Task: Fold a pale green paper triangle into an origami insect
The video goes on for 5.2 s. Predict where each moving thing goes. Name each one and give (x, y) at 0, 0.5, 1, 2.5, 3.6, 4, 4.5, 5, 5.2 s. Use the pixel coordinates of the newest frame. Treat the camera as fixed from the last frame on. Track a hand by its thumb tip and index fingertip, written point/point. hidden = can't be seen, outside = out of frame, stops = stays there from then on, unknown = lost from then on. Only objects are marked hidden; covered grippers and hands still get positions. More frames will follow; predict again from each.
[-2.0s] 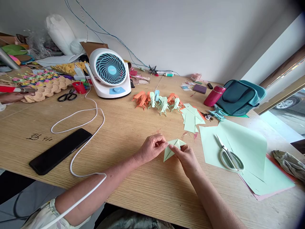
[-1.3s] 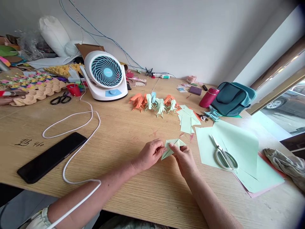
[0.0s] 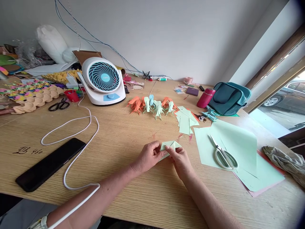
pale green folded origami paper: (169, 148) (167, 148) (163, 148) (159, 149) (161, 148) (164, 147) (165, 145) (163, 145) (162, 142)
left hand: (168, 151)/(159, 155) (167, 150)/(159, 152) (166, 149)/(162, 148) (165, 146)/(159, 149) (158, 137)/(160, 146) (162, 142)/(154, 151) (162, 143)/(158, 152) (167, 149)/(164, 150) (166, 147)/(161, 150)
right hand: (167, 146)/(165, 149) (166, 147)/(166, 151) (167, 145)/(166, 149) (163, 149)/(164, 156) (166, 146)/(167, 154) (169, 145)/(169, 152) (158, 154)/(160, 162) (158, 156)/(162, 165) (157, 156)/(161, 166)

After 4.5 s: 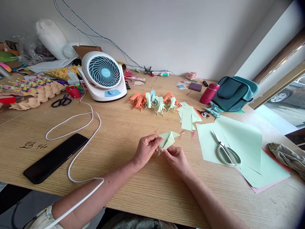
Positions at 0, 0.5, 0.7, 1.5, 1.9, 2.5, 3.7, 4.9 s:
pale green folded origami paper: (166, 141) (165, 141) (163, 138) (166, 147) (167, 151) (168, 145) (163, 143) (166, 144)
left hand: (164, 138)/(159, 148) (169, 145)/(165, 146) (167, 143)/(163, 145) (168, 149)/(165, 153) (168, 149)/(166, 162) (168, 145)/(168, 144) (165, 143)/(162, 148) (163, 145)/(163, 152)
right hand: (160, 149)/(162, 157) (159, 151)/(164, 161) (159, 152)/(162, 162) (172, 146)/(172, 133) (171, 147)/(172, 143) (171, 143)/(172, 143) (170, 149)/(167, 149) (173, 142)/(175, 144)

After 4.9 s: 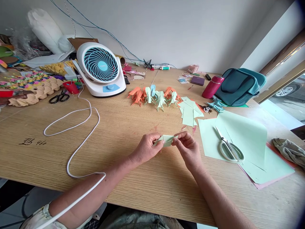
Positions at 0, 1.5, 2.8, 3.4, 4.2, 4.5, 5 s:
left hand: (163, 141)/(163, 148) (167, 142)/(164, 146) (169, 142)/(167, 144) (169, 143)/(165, 146) (170, 143)/(165, 139) (170, 144)/(163, 145) (170, 143)/(163, 146)
right hand: (174, 138)/(176, 140) (173, 138)/(177, 136) (169, 140)/(171, 142) (169, 141)/(172, 144) (172, 138)/(175, 144) (173, 138)/(175, 143) (169, 141)/(172, 144)

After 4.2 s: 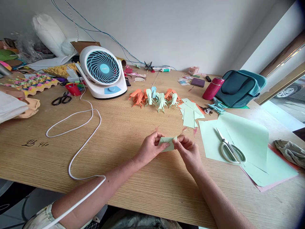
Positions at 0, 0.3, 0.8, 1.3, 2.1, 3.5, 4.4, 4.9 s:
left hand: (171, 144)/(166, 140) (171, 145)/(164, 147) (171, 145)/(164, 148) (171, 147)/(164, 149) (172, 144)/(163, 147) (172, 144)/(167, 144) (168, 140)/(164, 143) (165, 135)/(167, 136)
right hand: (173, 140)/(176, 145) (174, 140)/(176, 144) (170, 143)/(173, 146) (175, 139)/(175, 148) (170, 142)/(169, 148) (171, 142)/(168, 144) (164, 147)/(166, 154) (169, 141)/(168, 151)

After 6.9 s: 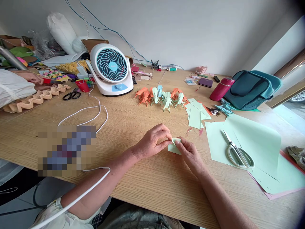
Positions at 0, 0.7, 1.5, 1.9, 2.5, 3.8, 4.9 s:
left hand: (172, 141)/(172, 143) (174, 146)/(174, 142) (172, 142)/(171, 143) (170, 139)/(169, 138) (171, 143)/(176, 132) (175, 143)/(170, 146) (176, 142)/(169, 146)
right hand: (176, 140)/(175, 149) (176, 140)/(174, 148) (175, 140)/(170, 147) (173, 142)/(169, 146) (170, 146)/(171, 154) (171, 147)/(166, 148) (170, 145)/(166, 152)

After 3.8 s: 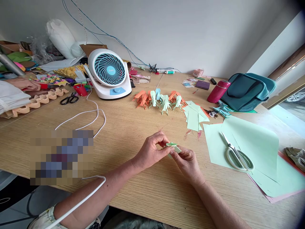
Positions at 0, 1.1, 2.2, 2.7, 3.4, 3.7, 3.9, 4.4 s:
pale green folded origami paper: (173, 149) (171, 149) (169, 152) (168, 153) (170, 149) (171, 149) (170, 149) (171, 146)
left hand: (173, 147)/(169, 150) (174, 146)/(168, 150) (172, 146)/(167, 151) (172, 142)/(174, 142) (170, 140)/(165, 146) (173, 144)/(168, 146) (173, 146)/(165, 149) (172, 146)/(165, 148)
right hand: (170, 151)/(164, 152) (169, 149)/(164, 157) (166, 152)/(172, 161) (167, 151)/(167, 161) (170, 148)/(165, 155) (169, 149)/(167, 157) (167, 150)/(167, 158) (166, 152)/(163, 155)

